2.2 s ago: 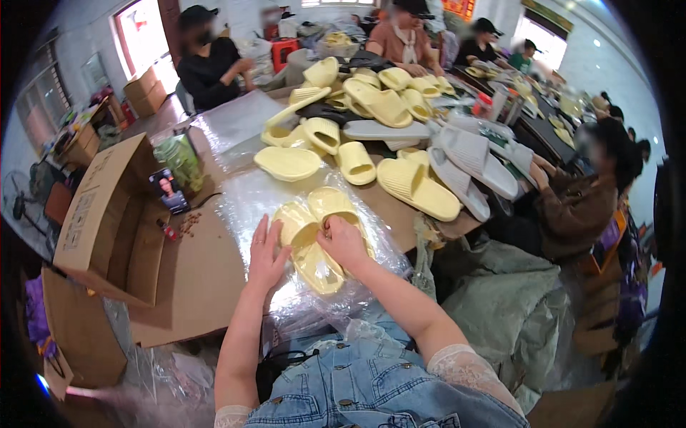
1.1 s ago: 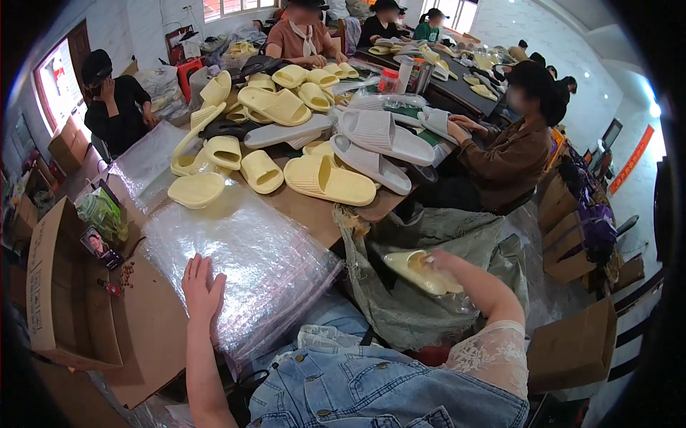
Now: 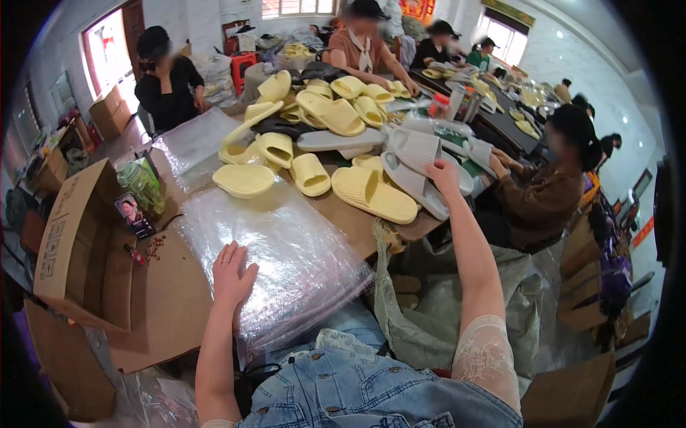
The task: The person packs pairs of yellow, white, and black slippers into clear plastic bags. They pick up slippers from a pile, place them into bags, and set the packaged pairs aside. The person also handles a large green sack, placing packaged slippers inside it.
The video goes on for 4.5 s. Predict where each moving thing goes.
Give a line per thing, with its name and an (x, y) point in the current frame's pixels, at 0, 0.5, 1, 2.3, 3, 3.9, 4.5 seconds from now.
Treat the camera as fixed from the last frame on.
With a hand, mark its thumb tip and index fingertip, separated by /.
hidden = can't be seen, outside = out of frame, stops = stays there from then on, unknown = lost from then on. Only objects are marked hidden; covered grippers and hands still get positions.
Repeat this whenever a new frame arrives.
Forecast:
light grey slipper: (427, 156) (359, 117) (255, 272) (277, 290) (284, 259) (305, 269) (388, 253)
light grey slipper: hidden hidden (300, 224) (278, 235) (313, 234) (338, 247) (399, 217)
left hand: (253, 268)/(243, 250) (257, 268)/(245, 249) (251, 263)/(241, 249) (245, 257)/(246, 246) (257, 266)/(246, 247) (270, 281)/(254, 252) (277, 289)/(271, 271)
right hand: (424, 165)/(431, 165) (364, 143)/(375, 144) (272, 298)/(277, 287) (280, 268)/(271, 246) (293, 253)/(308, 228) (318, 250)/(331, 255) (401, 247)/(398, 234)

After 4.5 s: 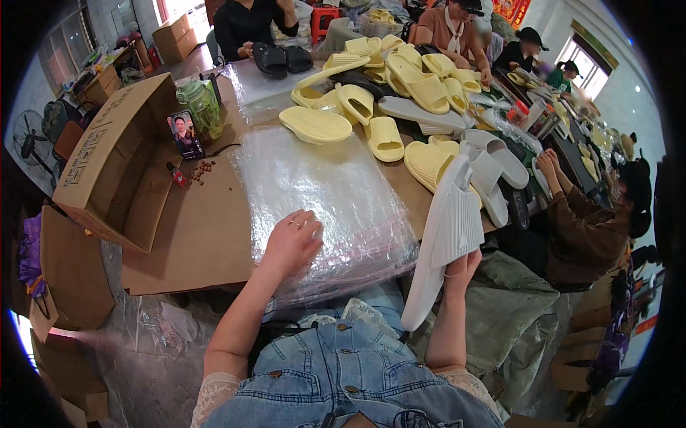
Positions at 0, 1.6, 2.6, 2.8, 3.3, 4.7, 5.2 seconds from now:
light grey slipper: (442, 241) (368, 288) (357, 288) (340, 273) (311, 202) (316, 207) (316, 207)
light grey slipper: (467, 209) (408, 234) (397, 246) (381, 230) (358, 185) stops
left hand: (321, 245)/(320, 224) (326, 218)/(325, 216) (353, 234)/(354, 225) (363, 245)/(364, 233) (371, 284)/(379, 268) (307, 217)/(295, 186) unknown
right hand: (459, 239)/(458, 225) (400, 279)/(400, 258) (376, 268)/(391, 270) (357, 250)/(365, 244) (326, 187)/(338, 192) (333, 204)/(352, 197) (332, 200)/(350, 194)

